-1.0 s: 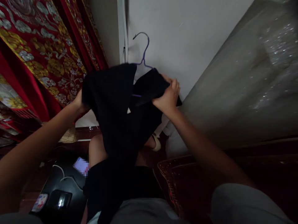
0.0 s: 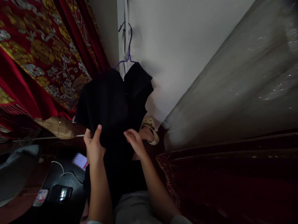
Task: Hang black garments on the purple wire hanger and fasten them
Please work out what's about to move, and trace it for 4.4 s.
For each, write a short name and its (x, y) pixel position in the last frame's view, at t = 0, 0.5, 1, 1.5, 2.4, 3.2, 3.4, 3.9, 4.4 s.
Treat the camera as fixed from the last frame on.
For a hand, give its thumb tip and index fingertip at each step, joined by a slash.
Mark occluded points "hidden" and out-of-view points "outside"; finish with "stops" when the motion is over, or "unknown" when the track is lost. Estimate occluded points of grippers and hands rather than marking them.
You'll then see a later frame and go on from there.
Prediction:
black garment: (114, 112) (114, 110) (125, 113) (125, 113) (122, 112) (122, 109) (122, 106) (128, 113) (126, 114)
left hand: (100, 124)/(97, 123) (90, 132)/(80, 130) (126, 136)/(125, 133) (126, 134)/(127, 130) (131, 135)/(125, 134) (138, 139)/(138, 138) (140, 135)/(140, 132) (133, 85)/(134, 87) (134, 78)/(132, 82)
right hand: (124, 133)/(125, 135) (131, 129)/(131, 132) (126, 134)/(127, 138) (128, 131)/(128, 134) (135, 90)/(135, 95) (138, 83)/(138, 86) (138, 84)/(138, 89) (132, 90)/(133, 94) (129, 94)/(131, 94)

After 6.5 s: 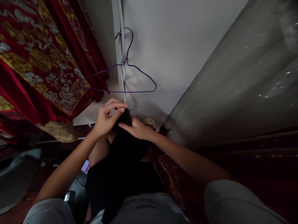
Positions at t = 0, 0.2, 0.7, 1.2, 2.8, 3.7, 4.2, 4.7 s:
purple wire hanger: (127, 62) (127, 62) (127, 62) (127, 62) (127, 62) (98, 107) (109, 49) (120, 58)
black garment: (123, 142) (127, 134) (119, 126) (132, 120) (138, 106) (108, 144) (126, 107) (132, 109)
left hand: (124, 108)/(126, 105) (124, 112)/(133, 120) (98, 122)/(94, 125) (107, 106)/(99, 112) (98, 85)/(98, 84) (94, 121)/(102, 116) (106, 108)/(107, 93) (127, 119)/(129, 112)
right hand: (119, 124)/(117, 119) (124, 120)/(123, 121) (135, 87)/(137, 93) (155, 89)/(160, 91) unknown

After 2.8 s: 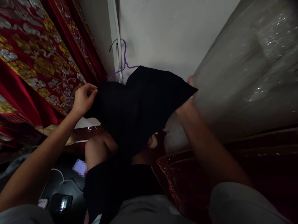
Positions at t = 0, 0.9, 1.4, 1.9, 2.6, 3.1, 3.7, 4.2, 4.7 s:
purple wire hanger: (126, 65) (97, 110) (108, 57) (117, 65) stops
black garment: (135, 109) (107, 145) (124, 110) (130, 112) (125, 112) (133, 108) (126, 118) stops
left hand: (97, 89)/(98, 88) (93, 123)/(101, 119) (105, 110)/(105, 97) (125, 121)/(127, 115) (134, 126)/(137, 124) (123, 76)/(121, 80) (123, 85)/(122, 86) (114, 88)/(115, 92) (122, 91)/(120, 95)

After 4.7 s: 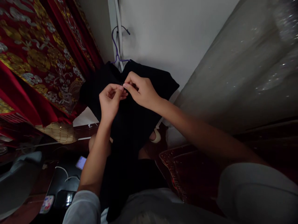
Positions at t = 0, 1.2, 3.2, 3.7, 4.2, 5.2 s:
purple wire hanger: (117, 58) (117, 58) (117, 58) (114, 56) (85, 65) (110, 90)
black garment: (128, 115) hidden (132, 103) (127, 103) (130, 105) (109, 138)
right hand: (122, 86)/(127, 89) (128, 111)/(127, 111) unknown

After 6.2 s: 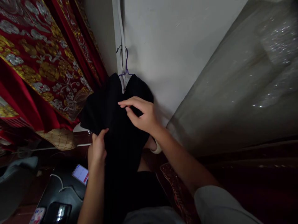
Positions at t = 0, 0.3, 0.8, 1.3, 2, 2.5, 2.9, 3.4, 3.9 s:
black garment: (119, 124) (116, 120) (122, 120) (123, 119) (119, 112) (127, 121) (129, 120) (127, 136) (129, 135)
left hand: (107, 127)/(102, 127) (112, 137)/(107, 138) (131, 147)/(130, 140) (127, 143)/(128, 142) (128, 127)/(131, 120) (126, 77)/(122, 82) (91, 103)/(90, 109) (119, 119)/(120, 110) (116, 143)/(116, 141)
right hand: (129, 107)/(121, 104) (123, 127)/(125, 127) (134, 136)/(139, 146) (130, 139)/(129, 142) (131, 86)/(130, 88) (132, 100)/(127, 101) (131, 123)/(131, 125) (115, 123)/(116, 126) (127, 101)/(123, 99)

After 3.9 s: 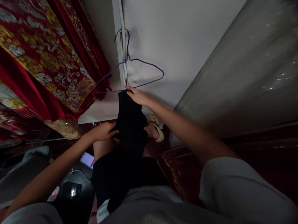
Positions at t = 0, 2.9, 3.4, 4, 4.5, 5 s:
purple wire hanger: (128, 58) (128, 53) (95, 76) (86, 99) (118, 35) (122, 59)
black garment: (130, 124) (135, 102) (129, 115) (123, 129) (128, 98) (135, 108)
left hand: (117, 132)/(118, 130) (105, 92)/(106, 90) (106, 77)/(113, 78) (94, 106)/(94, 108) (115, 98)/(117, 86) (129, 130)/(129, 130)

